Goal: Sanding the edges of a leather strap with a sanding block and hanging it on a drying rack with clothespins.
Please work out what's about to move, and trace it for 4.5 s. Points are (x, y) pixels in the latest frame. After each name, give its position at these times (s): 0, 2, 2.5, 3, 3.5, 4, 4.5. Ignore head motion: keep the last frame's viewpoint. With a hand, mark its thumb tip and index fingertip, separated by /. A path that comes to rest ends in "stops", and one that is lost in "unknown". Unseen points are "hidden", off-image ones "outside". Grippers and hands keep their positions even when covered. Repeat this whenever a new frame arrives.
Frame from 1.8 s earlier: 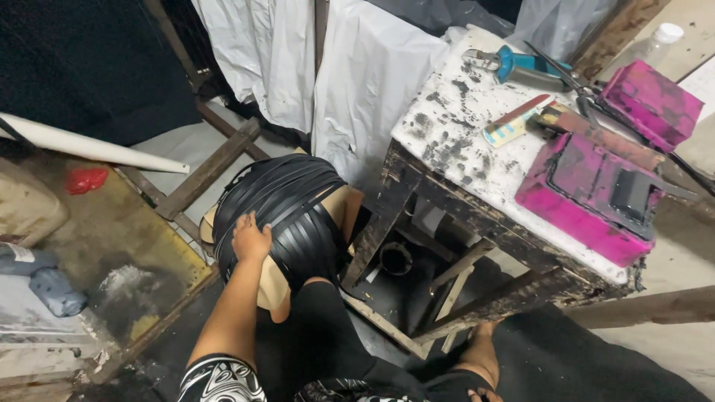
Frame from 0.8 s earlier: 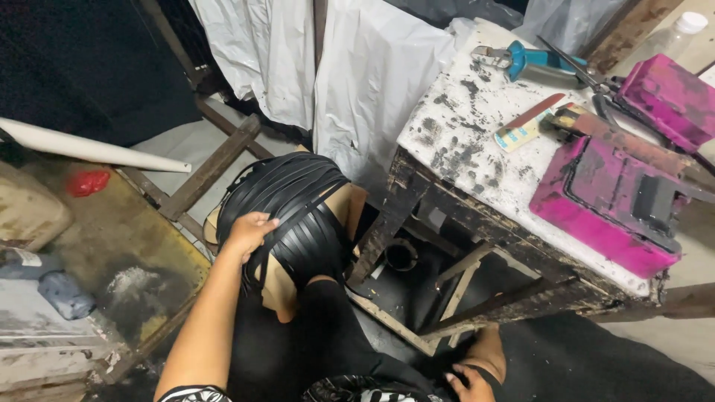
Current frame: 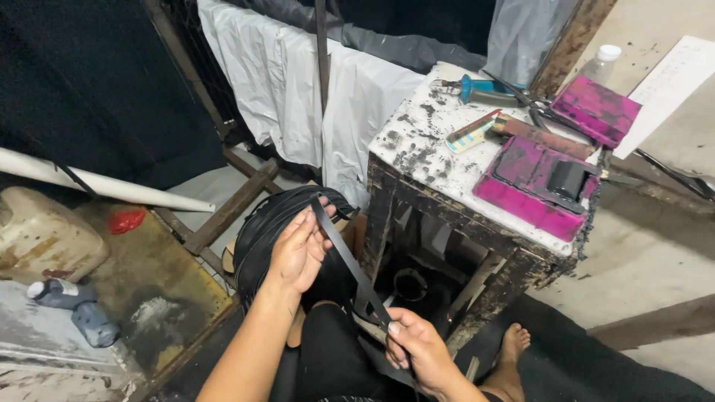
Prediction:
black leather strap: (351, 262) (404, 202) (413, 196) (419, 199) (377, 182) (341, 157) (348, 169)
reddish-brown sanding block: (543, 137) (543, 137) (543, 137) (543, 137) (543, 137) (542, 130) (565, 114)
left hand: (313, 214)/(324, 199) (469, 46)/(472, 40) (477, 53)/(463, 40) (344, 291)/(344, 277) (348, 302)/(350, 286) (329, 278)/(328, 247) (333, 285)/(331, 257)

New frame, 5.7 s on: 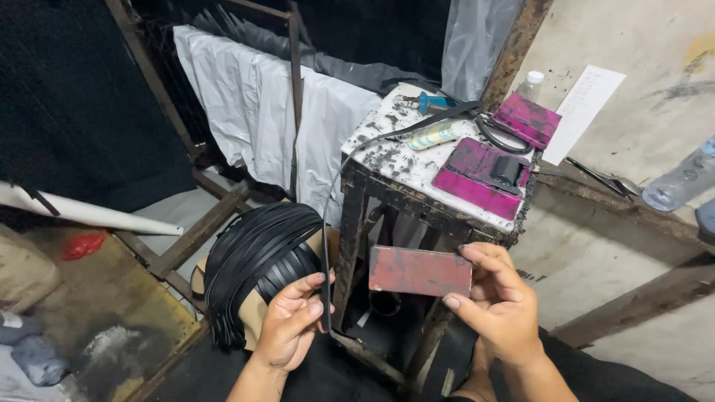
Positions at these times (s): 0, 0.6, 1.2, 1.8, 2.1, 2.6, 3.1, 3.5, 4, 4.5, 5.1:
black leather strap: (330, 192) (352, 174) (345, 180) (344, 187) (344, 199) (329, 204) (367, 193) (371, 189) (374, 205) (378, 207) (373, 225)
reddish-brown sanding block: (420, 271) (386, 299) (398, 299) (342, 267) (336, 282) (303, 355) (340, 263) (358, 254) (340, 307) (367, 256) (347, 315)
left hand: (320, 306)/(321, 278) (359, 292)/(353, 271) (332, 300)/(336, 273) (296, 330)/(308, 290) (289, 338)/(303, 297) (274, 331)/(300, 291) (289, 345)/(302, 289) (301, 335)/(313, 299) (312, 326)/(327, 283) (311, 337)/(331, 288) (324, 318)/(338, 285)
right hand: (450, 296)/(468, 254) (402, 325)/(423, 302) (403, 328)/(405, 302) (343, 304)/(350, 268) (335, 322)/(338, 288) (327, 359)/(318, 327) (342, 307)/(343, 272) (356, 280)/(365, 250) (358, 329)/(358, 297) (371, 292)/(376, 263) (366, 327)/(369, 298)

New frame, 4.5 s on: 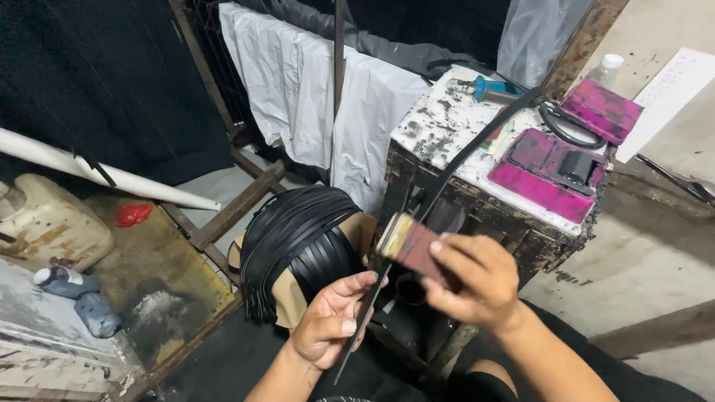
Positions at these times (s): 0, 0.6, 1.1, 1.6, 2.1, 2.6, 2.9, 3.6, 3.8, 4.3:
black leather strap: (430, 199) (424, 218) (437, 209) (435, 205) (425, 219) stops
reddish-brown sanding block: (419, 250) (395, 309) (428, 270) (433, 255) (399, 311) (408, 307) (413, 281) (420, 269) stops
left hand: (355, 326)/(376, 278) (369, 309)/(383, 275) (363, 318)/(388, 268) (353, 323)/(379, 273) (351, 324)/(376, 275) (373, 303)/(382, 272) (364, 314)/(384, 265) (362, 304)/(378, 282) (370, 307)/(386, 268) (357, 319)/(380, 269)
right hand: (423, 288)/(430, 258) (415, 323)/(422, 294) (428, 309)/(438, 277) (434, 287)/(446, 260) (415, 331)/(420, 301) (420, 327)/(426, 295) (422, 309)/(430, 279) (423, 301)/(435, 271) (431, 298)/(442, 271) (423, 305)/(433, 276)

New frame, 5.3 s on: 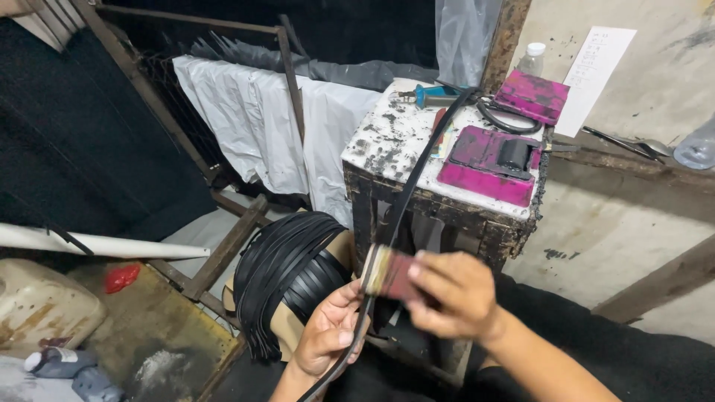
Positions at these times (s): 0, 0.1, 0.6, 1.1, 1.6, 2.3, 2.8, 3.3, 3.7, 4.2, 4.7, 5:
black leather strap: (394, 229) (399, 212) (394, 231) (389, 233) (400, 208) (402, 210) (388, 238) (389, 237) (388, 233) (387, 226) stops
reddish-brown sanding block: (402, 276) (410, 255) (398, 282) (386, 300) (406, 251) (410, 253) (372, 338) (383, 321) (390, 293) (392, 279) (385, 314) (395, 283)
left hand: (352, 332)/(367, 283) (351, 336)/(368, 284) (360, 314)/(368, 295) (345, 338)/(363, 282) (346, 329)/(363, 298) (346, 337)/(365, 284) (342, 342)/(362, 289) (357, 318)/(366, 285) (345, 339)/(361, 287) (343, 346)/(361, 294) (354, 320)/(361, 289) (349, 340)/(362, 284)
right hand: (409, 301)/(414, 272) (410, 298)/(415, 268) (406, 313)/(409, 280) (402, 314)/(404, 286) (405, 282)/(415, 251) (408, 291)/(415, 263) (393, 345)/(389, 317) (400, 335)/(398, 302) (401, 312)/(404, 284) (400, 313)/(400, 281) (400, 334)/(398, 303) (401, 317)/(403, 285)

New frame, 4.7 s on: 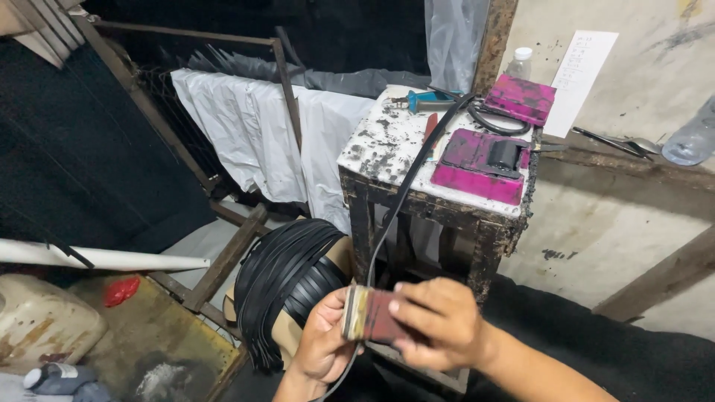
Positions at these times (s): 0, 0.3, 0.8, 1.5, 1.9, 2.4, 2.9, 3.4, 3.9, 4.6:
black leather strap: (382, 232) (383, 228) (380, 235) (383, 236) (384, 235) (386, 229) (383, 233) (398, 210) (387, 233) (385, 232)
reddish-brown sanding block: (383, 315) (392, 284) (380, 302) (375, 334) (389, 291) (391, 280) (373, 340) (409, 252) (379, 325) (375, 344)
left hand: (353, 323)/(360, 292) (349, 343)/(361, 287) (344, 347)/(358, 292) (357, 327)/(364, 284) (348, 345)/(361, 288) (342, 351)/(359, 295) (352, 326)/(358, 295) (346, 343)/(359, 299) (361, 323)/(364, 293) (350, 339)/(361, 287)
right hand: (398, 334)/(395, 303) (399, 317)/(400, 285) (395, 317)/(395, 290) (396, 341)/(390, 311) (402, 310)/(404, 282) (400, 311)/(401, 281) (393, 346)/(388, 317) (409, 292)/(414, 263) (400, 338)/(395, 309) (397, 349)/(391, 321)

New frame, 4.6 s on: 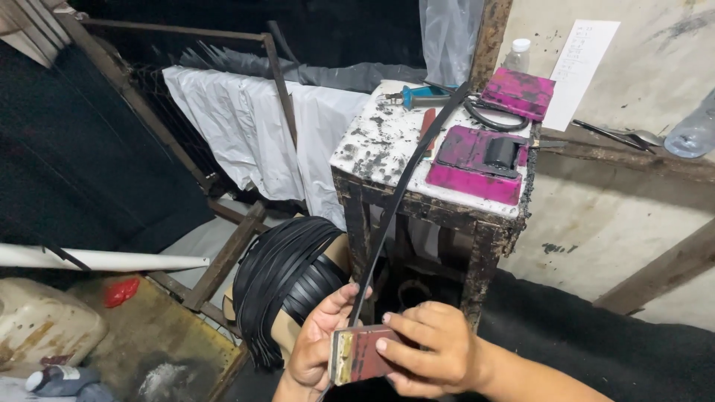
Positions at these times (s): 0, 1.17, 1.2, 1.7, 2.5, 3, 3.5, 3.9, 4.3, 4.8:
black leather strap: (381, 234) (383, 237) (383, 239) (372, 274) (388, 220) (381, 233) (382, 233) (374, 277) (373, 282) (380, 248)
reddish-brown sanding block: (371, 352) (377, 328) (384, 300) (407, 249) (399, 268) (378, 326) (396, 278) (409, 254) (408, 257) (395, 296)
left hand: (347, 345)/(357, 290) (345, 343)/(359, 289) (345, 346)/(359, 291) (344, 346)/(359, 301) (351, 344)/(366, 291) (357, 323)/(362, 298) (356, 336)/(366, 281) (351, 343)/(367, 288) (352, 332)/(365, 298) (357, 331)/(367, 281)
right hand: (394, 357)/(387, 328) (397, 340)/(393, 311) (401, 318)/(401, 289) (409, 277)/(416, 247) (406, 308)/(406, 276) (397, 343)/(393, 310) (406, 304)/(407, 275) (411, 291)/(415, 261) (410, 288)/(416, 258) (406, 326)/(403, 294)

